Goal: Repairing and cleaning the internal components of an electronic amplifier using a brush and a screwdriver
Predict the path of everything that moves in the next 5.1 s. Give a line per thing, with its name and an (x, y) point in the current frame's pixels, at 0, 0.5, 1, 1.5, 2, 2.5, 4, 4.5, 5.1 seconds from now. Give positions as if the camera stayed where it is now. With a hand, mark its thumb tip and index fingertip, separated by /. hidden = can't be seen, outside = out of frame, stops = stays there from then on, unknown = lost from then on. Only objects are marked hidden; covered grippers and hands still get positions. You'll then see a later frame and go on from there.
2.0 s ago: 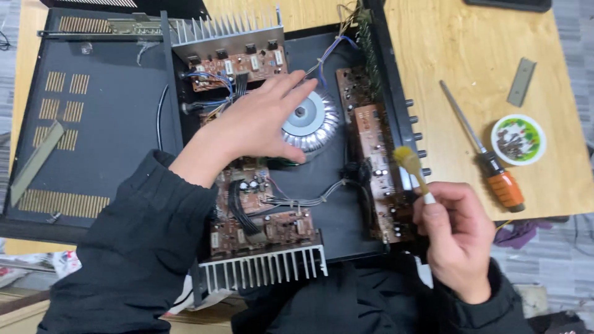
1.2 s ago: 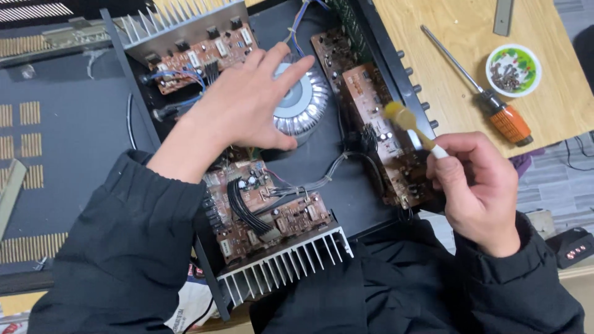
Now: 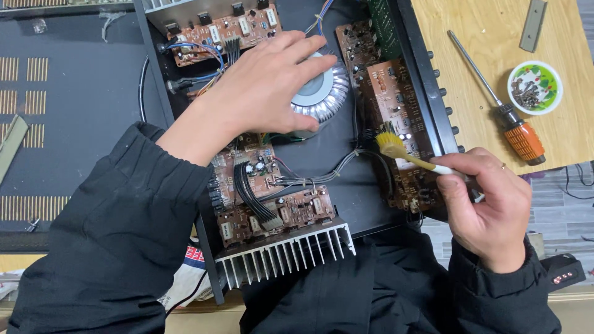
yellow and white toothbrush: (435, 168) (435, 167) (442, 167) (440, 160) (445, 153) (457, 184) (496, 218) (485, 246) (399, 238)
left hand: (309, 126)/(330, 56) (316, 123)/(329, 58) (313, 133)/(343, 61) (322, 131)/(346, 96) (345, 183)/(350, 164) (352, 169)/(377, 146) (411, 219)/(409, 215) (366, 218)/(360, 211) (377, 214)/(369, 202)
right hand: (442, 176)/(440, 163) (440, 175)/(440, 163) (447, 176)/(444, 163) (447, 169)/(442, 160) (451, 163)/(449, 155) (462, 193)/(461, 186) (459, 203)/(464, 193) (480, 249)/(463, 234) (404, 240)/(388, 245)

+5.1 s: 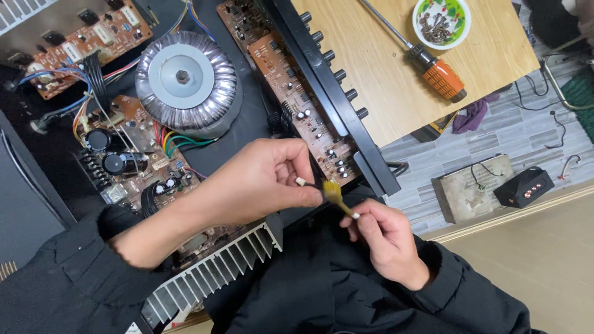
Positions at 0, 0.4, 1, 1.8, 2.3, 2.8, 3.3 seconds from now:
yellow and white toothbrush: (354, 214) (349, 223) (353, 229) (373, 204) (382, 209) (385, 223) (384, 224)
small white connector on a black cable: (301, 181) (306, 182) (316, 209) (318, 192) (318, 198) (311, 215) (318, 196)
left hand: (314, 201)/(302, 191) (310, 203)/(306, 194) (310, 211)/(318, 214) (313, 198)/(321, 205) (308, 204)/(318, 208) (301, 217)/(304, 215) (311, 206)/(313, 202)
right hand: (358, 216)/(345, 224) (355, 221)/(345, 236) (363, 231)/(366, 244) (381, 208)/(378, 222) (383, 209)/(379, 228) (384, 221)/(380, 237) (383, 221)/(377, 237)

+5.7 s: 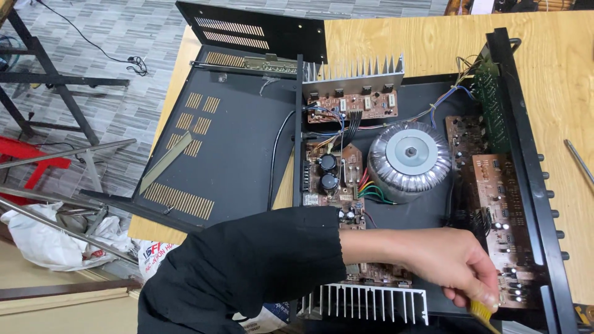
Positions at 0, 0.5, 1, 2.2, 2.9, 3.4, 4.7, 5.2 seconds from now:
small white connector on a black cable: hidden hidden (497, 281) (491, 274) (492, 294) (486, 270) (482, 276) (477, 274)
left hand: (486, 303)/(487, 308) (481, 307)/(481, 312) (483, 291)/(492, 281) (478, 270)/(479, 276) (480, 296)/(483, 294) (476, 281)/(469, 270) (469, 275)/(463, 273) (464, 275)/(460, 272)

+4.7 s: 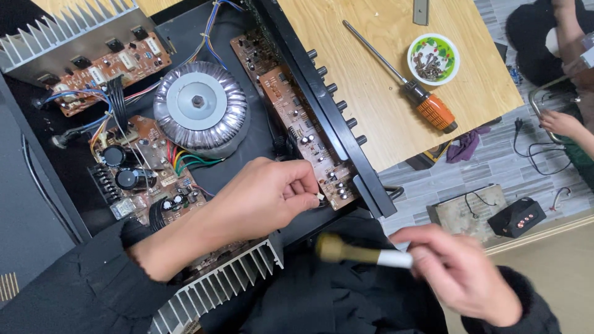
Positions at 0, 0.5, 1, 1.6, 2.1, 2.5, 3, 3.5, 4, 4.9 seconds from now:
yellow and white toothbrush: (379, 257) (356, 243) (361, 246) (368, 237) (381, 247) (403, 162) (349, 137) stops
small white connector on a black cable: (320, 197) (316, 198) (315, 198) (314, 199) (314, 199) (313, 204) (309, 209) (308, 205) stops
left hand: (310, 202)/(306, 202) (306, 204)/(302, 203) (306, 203)/(302, 203) (304, 203)/(300, 203) (303, 203)/(300, 204) (302, 208)/(301, 207) (300, 212)/(297, 214) stops
right hand: (413, 255)/(394, 242) (365, 262)/(356, 263) (374, 262)/(367, 270) (378, 257)/(374, 272) (399, 259)/(404, 280) (423, 166)/(399, 159) (349, 149)/(351, 113) (347, 144)/(349, 107) (346, 140)/(346, 107) (352, 131)/(366, 114)

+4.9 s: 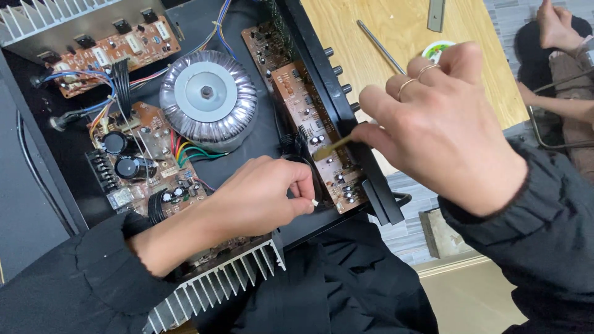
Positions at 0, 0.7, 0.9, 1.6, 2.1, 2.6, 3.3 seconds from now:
yellow and white toothbrush: (364, 133) (368, 167) (377, 161) (374, 224) (371, 234) (364, 248) (359, 242)
right hand: (367, 130)/(384, 114) (380, 151)/(396, 136) (384, 148)/(405, 138) (429, 273)/(386, 230) (370, 309)/(366, 278) (371, 298)/(373, 306) (369, 291)/(359, 302)

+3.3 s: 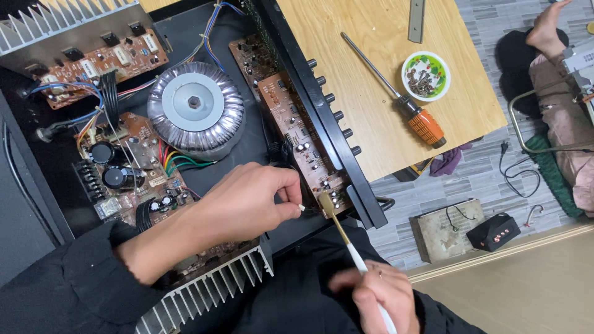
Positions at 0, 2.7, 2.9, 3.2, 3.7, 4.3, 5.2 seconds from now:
yellow and white toothbrush: (349, 245) hidden (375, 220) (358, 245) (408, 251) (320, 150) (311, 138)
small white connector on a black cable: (301, 207) (322, 213) (322, 218) (307, 220) stops
left hand: (292, 211)/(289, 208) (311, 218)/(309, 214) (310, 224)/(310, 218) (296, 223)/(295, 220) stops

